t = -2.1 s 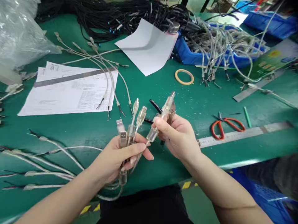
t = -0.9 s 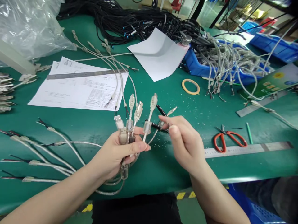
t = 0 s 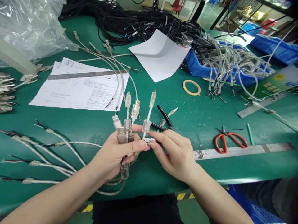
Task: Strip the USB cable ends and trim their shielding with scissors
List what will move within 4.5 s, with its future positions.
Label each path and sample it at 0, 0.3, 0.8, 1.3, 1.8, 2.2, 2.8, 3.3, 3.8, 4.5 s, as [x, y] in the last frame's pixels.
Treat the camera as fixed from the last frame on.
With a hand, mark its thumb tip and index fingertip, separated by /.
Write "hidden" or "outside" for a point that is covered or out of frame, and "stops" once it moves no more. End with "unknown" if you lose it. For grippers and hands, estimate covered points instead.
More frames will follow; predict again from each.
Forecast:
silver craft knife: [156, 142] [157, 140] [159, 139] [162, 137] [168, 138] [174, 131] [183, 121] hidden hidden [195, 134]
black pen-like tool: hidden hidden hidden hidden hidden hidden [162, 124] [163, 123] [167, 111] [155, 121]
left hand: [147, 140]/[142, 129] [149, 141]/[144, 132] [149, 142]/[143, 132] [149, 140]/[146, 130] [150, 142]/[145, 134] [144, 136]/[150, 132] [145, 134]/[144, 134] [145, 131]/[143, 131] [145, 132]/[141, 128] [146, 134]/[144, 136]
right hand: [151, 143]/[149, 135] [153, 140]/[150, 134] [152, 139]/[152, 132] [159, 137]/[155, 132] [157, 135]/[154, 136] [159, 130]/[159, 134] [176, 120]/[171, 117] [156, 125]/[157, 121] [167, 112]/[159, 109] [153, 123]/[153, 134]

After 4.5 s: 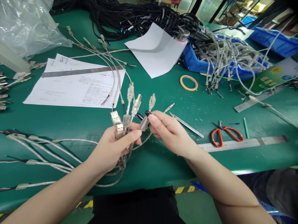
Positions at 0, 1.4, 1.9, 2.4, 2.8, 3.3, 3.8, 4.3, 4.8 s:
bunch of silver USB cables: [123, 143] [125, 145] [126, 143] [126, 144] [122, 142] [133, 144] [127, 143] [122, 143] [125, 144]
black pen-like tool: [150, 116] [159, 114] [154, 114] [155, 112] [175, 109] [160, 124] [147, 143] [166, 120] [163, 121]
left hand: [142, 129]/[140, 132] [146, 131]/[144, 142] [146, 133]/[142, 131] [147, 135]/[143, 132] [136, 126]/[141, 120] [151, 140]/[152, 130] [135, 113]/[138, 121] [141, 124]/[135, 129] [147, 133]/[140, 131]
right hand: [148, 118]/[149, 129] [153, 114]/[146, 121] [154, 114]/[148, 121] [155, 114]/[151, 121] [165, 108]/[169, 102] [142, 126]/[147, 124] [130, 148]/[135, 146] [153, 118]/[159, 126] [160, 110]/[153, 116]

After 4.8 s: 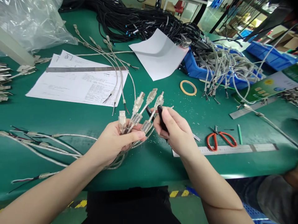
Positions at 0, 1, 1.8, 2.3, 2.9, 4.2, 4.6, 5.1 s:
silver craft knife: [194, 136] [194, 136] [194, 136] [194, 136] [194, 136] hidden [180, 122] [158, 131]
black pen-like tool: [162, 121] [164, 118] [146, 128] [151, 120] [164, 118] [158, 121] [158, 121] hidden
left hand: [146, 132]/[140, 130] [147, 132]/[143, 142] [146, 134]/[139, 135] [147, 134]/[141, 137] [149, 138]/[143, 132] [143, 125]/[139, 126] [141, 126]/[138, 128] [142, 126]/[139, 126]
right hand: [161, 110]/[153, 116] [155, 114]/[151, 118] [150, 129]/[143, 123] [153, 123]/[154, 134] [156, 113]/[153, 121] [167, 117]/[163, 120] [179, 122]/[184, 124] [158, 131]/[153, 133]

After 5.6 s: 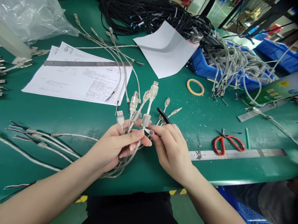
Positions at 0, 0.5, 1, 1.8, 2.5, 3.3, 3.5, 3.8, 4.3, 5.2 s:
bunch of silver USB cables: [127, 142] [127, 142] [127, 144] [127, 144] [126, 144] [126, 144] [126, 144] [126, 146] [130, 147] [131, 150]
silver craft knife: [155, 134] [155, 133] [158, 130] [162, 132] [156, 137] [157, 138] [156, 136] [166, 135] [176, 139] [179, 116]
left hand: [147, 129]/[149, 128] [148, 131]/[146, 130] [149, 131]/[148, 130] [150, 135]/[145, 136] [154, 143]/[141, 131] [153, 143]/[142, 132] [153, 143]/[141, 132] [153, 139]/[143, 133] [152, 135]/[148, 131] [149, 127]/[149, 134]
right hand: [153, 136]/[149, 128] [153, 134]/[151, 127] [157, 133]/[154, 123] [162, 136]/[158, 125] [155, 140]/[154, 126] [157, 140]/[154, 127] [155, 139]/[154, 127] [160, 136]/[161, 127] [162, 132]/[161, 135] [160, 111]/[158, 123]

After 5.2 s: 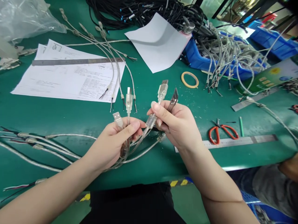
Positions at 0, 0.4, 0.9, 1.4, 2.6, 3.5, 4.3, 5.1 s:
bunch of silver USB cables: [126, 143] [126, 145] [124, 144] [121, 137] [120, 139] [125, 139] stops
silver craft knife: [171, 107] [168, 107] [166, 108] [186, 106] [190, 118] stops
black pen-like tool: hidden hidden hidden hidden [142, 123] [143, 121] [156, 108] [146, 123]
left hand: [142, 120]/[143, 127] [149, 135]/[144, 131] [150, 138]/[141, 136] [140, 120]/[137, 123] [140, 126]/[137, 124] [146, 130]/[140, 131] [143, 124]/[143, 130] [147, 132]/[140, 129]
right hand: [152, 103]/[151, 116] [151, 102]/[148, 115] [149, 105]/[139, 113] [181, 106]/[180, 103] [143, 124]/[136, 111] [142, 123]/[140, 124] [155, 107]/[143, 107] [145, 128]/[138, 123]

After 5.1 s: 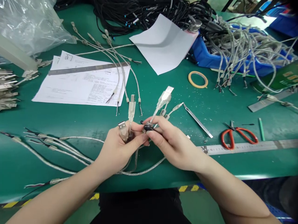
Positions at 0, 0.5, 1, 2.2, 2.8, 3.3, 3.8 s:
bunch of silver USB cables: [129, 144] [132, 149] [130, 147] [132, 153] [131, 153] [134, 156] [130, 153]
black pen-like tool: [151, 128] [171, 114] [150, 128] [179, 110] [175, 113] [173, 113] [150, 133]
left hand: [152, 137]/[145, 134] [153, 135]/[155, 136] [150, 132]/[145, 136] [154, 137]/[159, 137] [151, 130]/[152, 137] [159, 142]/[155, 140] [154, 143]/[147, 136]
right hand: [150, 133]/[143, 127] [160, 111]/[160, 119] [152, 129]/[143, 119] [171, 104]/[167, 113] [165, 107]/[168, 125] [161, 110]/[165, 123] [151, 138]/[143, 127]

